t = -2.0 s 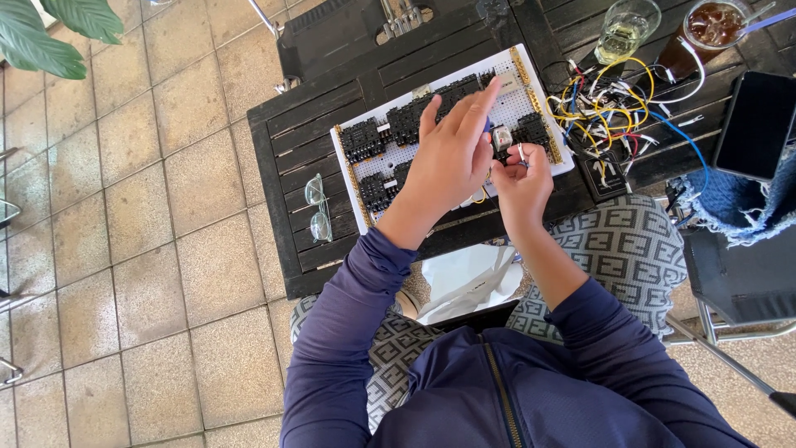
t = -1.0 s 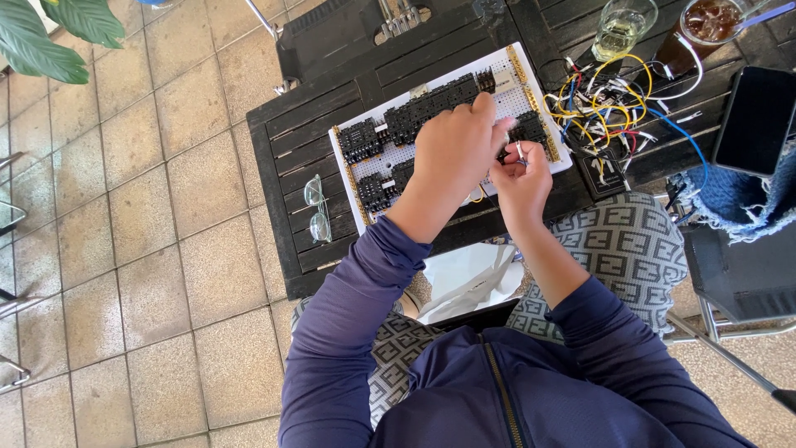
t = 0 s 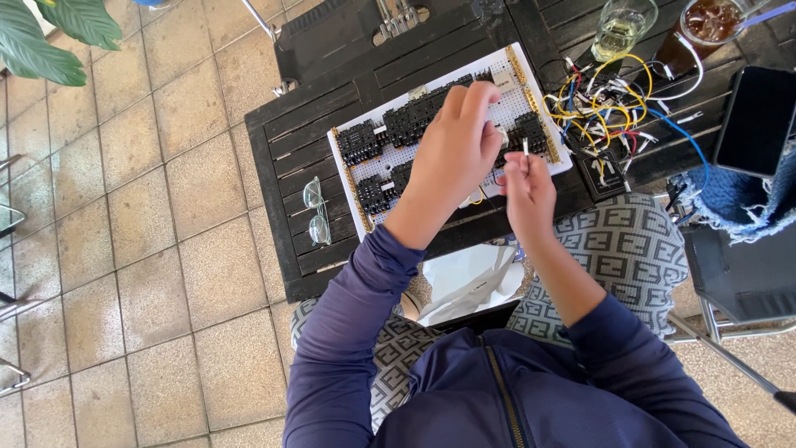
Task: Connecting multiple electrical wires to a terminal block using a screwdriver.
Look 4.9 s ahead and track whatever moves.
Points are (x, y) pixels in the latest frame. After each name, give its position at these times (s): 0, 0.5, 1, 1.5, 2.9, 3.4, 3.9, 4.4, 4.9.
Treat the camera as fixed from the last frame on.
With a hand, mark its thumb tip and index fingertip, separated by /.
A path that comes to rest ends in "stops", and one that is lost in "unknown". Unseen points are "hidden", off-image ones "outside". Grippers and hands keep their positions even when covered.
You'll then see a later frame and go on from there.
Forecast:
short black wire with white ends: (522, 159) (541, 163) (518, 183) hidden hidden hidden hidden hidden hidden
left hand: (484, 125)/(490, 104) (488, 145)/(494, 124) (514, 141)/(517, 127) (512, 146)/(529, 101) (534, 143)/(534, 96) (529, 140)/(533, 89) (525, 148)/(532, 92) (522, 140)/(516, 108) (529, 146)/(520, 104)
right hand: (512, 163)/(505, 158) (560, 159)/(546, 160) (527, 171)/(530, 163) (512, 180)/(516, 175) (509, 179)/(515, 193) (511, 183)/(515, 196) (517, 188)/(525, 204) (509, 181)/(510, 188) (508, 180)/(510, 189)

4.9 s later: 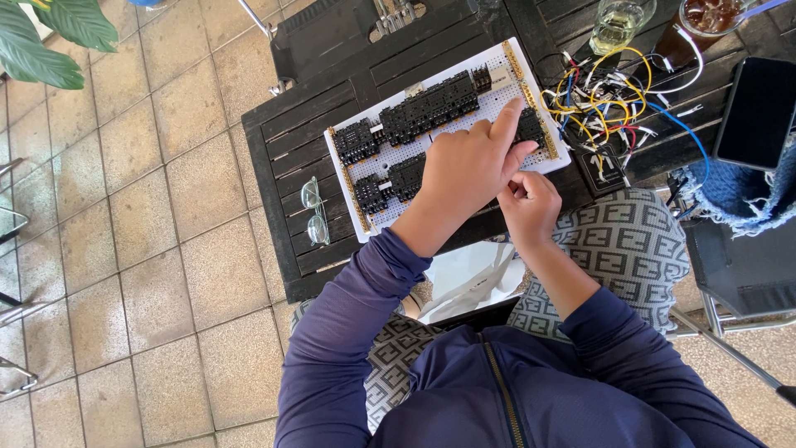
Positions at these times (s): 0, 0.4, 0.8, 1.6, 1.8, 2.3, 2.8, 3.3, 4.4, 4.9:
left hand: (524, 143)/(514, 102) (521, 144)/(507, 117) (518, 144)/(503, 105) (522, 141)/(503, 112) (526, 138)/(511, 106) (519, 146)/(528, 106) (514, 143)/(516, 114) (500, 145)/(501, 121) (496, 143)/(516, 111) (504, 139)/(523, 116)
right hand: (505, 178)/(507, 187) (504, 177)/(508, 189) (502, 177)/(507, 191) (502, 176)/(507, 191) (506, 173)/(510, 191) (506, 175)/(509, 188) (501, 173)/(504, 172) (499, 174)/(501, 169) (502, 175)/(502, 174) (543, 158)/(544, 157)

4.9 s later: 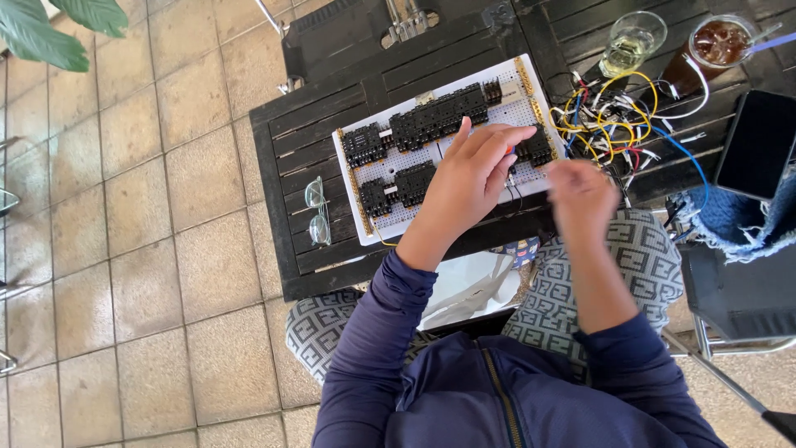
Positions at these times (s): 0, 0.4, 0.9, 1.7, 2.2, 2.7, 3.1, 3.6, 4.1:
blue and orange screwdriver: (510, 153) (459, 148) (475, 152) (482, 150) (489, 149) (497, 154) hidden hidden hidden
short yellow wire with white ends: hidden (604, 114) (623, 113) (506, 183) (501, 182) (500, 183) hidden hidden hidden
left hand: (512, 154)/(532, 132) (461, 154)/(470, 127) (475, 155)/(486, 132) (486, 152)/(496, 127) (490, 152)/(498, 127) (493, 156)/(512, 130) (521, 162)/(502, 148) (507, 143)/(500, 104) (504, 141)/(507, 97)
right hand: (547, 173)/(548, 172) (593, 109)/(604, 115) (623, 111)/(619, 122) (513, 186)/(510, 187) (507, 184)/(505, 181) (506, 185)/(505, 184) stops

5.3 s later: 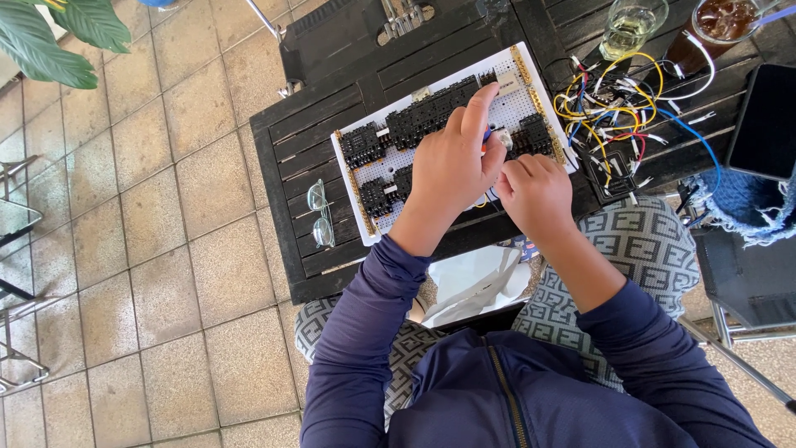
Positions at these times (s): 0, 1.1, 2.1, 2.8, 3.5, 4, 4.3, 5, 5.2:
blue and orange screwdriver: (486, 139) (484, 133) (482, 127) (494, 127) (502, 133) (499, 134) stops
left hand: (490, 137)/(493, 81) (491, 134)/(490, 86) (492, 123)/(485, 83) (506, 127)/(498, 91) (518, 126)/(502, 111) (509, 126)/(497, 110) (511, 121)/(493, 112) (500, 131)/(500, 95) (500, 132)/(499, 96)
right hand: (509, 169)/(511, 177) (513, 150)/(522, 167) (509, 172)/(515, 193) (505, 175)/(509, 192) (500, 174)/(506, 194) (506, 174)/(508, 193) (506, 172)/(506, 191) (500, 171)/(507, 194) (500, 170)/(508, 193)

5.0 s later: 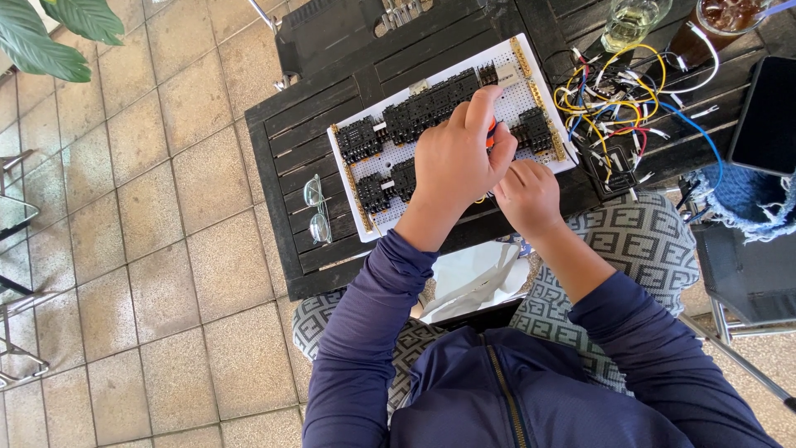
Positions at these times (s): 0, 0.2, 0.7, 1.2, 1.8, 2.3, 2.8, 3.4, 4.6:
blue and orange screwdriver: (491, 132) (492, 132) (490, 131) (491, 130) (492, 127) (493, 125) (489, 120) (482, 130) (463, 212)
short yellow wire with white ends: hidden hidden hidden hidden hidden hidden hidden (506, 173) (515, 186)
left hand: (499, 126)/(498, 89) (498, 127)/(498, 90) (497, 127)/(497, 91) (504, 123)/(499, 85) (510, 132)/(514, 96) (501, 125)/(504, 89) (495, 123)/(489, 82) (492, 136)/(488, 97) (473, 216)/(457, 213)
right hand: (499, 166)/(506, 189) (498, 165)/(507, 189) (499, 165)/(505, 185) (502, 163)/(502, 179) (508, 165)/(506, 180) (503, 165)/(503, 178) (505, 161)/(505, 179) (509, 177)/(508, 177) (534, 184)/(528, 181)

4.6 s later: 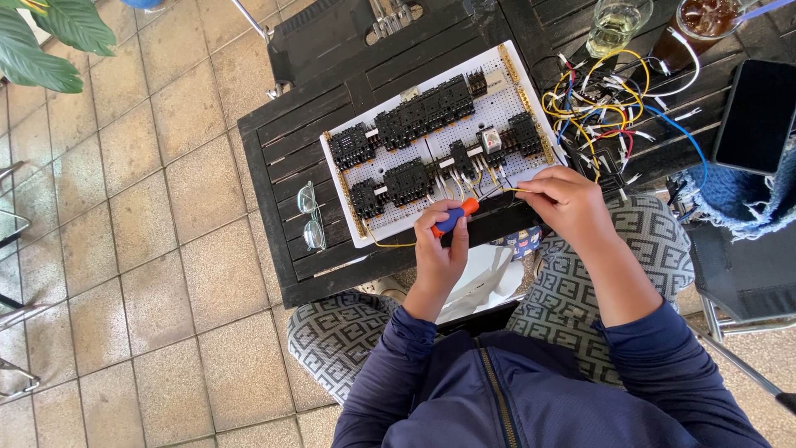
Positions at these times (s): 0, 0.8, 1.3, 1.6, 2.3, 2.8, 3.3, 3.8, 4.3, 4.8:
blue and orange screwdriver: (454, 217) (457, 218) (461, 219) (460, 219) (467, 221) (478, 224) (478, 225) (462, 182) (486, 153) (512, 131)
left hand: (464, 220)/(448, 218) (466, 220)/(450, 219) (471, 221)/(457, 220) (470, 222)/(456, 220) (478, 225)/(466, 223) (489, 229)/(479, 229) (485, 230)/(474, 232) (473, 185)/(462, 178) (497, 155)/(493, 140) (514, 135)/(523, 111)
right hand: (524, 188)/(518, 185) (505, 176)/(513, 176) (519, 179)/(513, 176) (516, 178)/(514, 173) (514, 169)/(517, 178) (501, 160)/(505, 160) (510, 161)/(516, 163) (510, 168)/(513, 161) (509, 169)/(510, 164) (510, 165)/(513, 168)

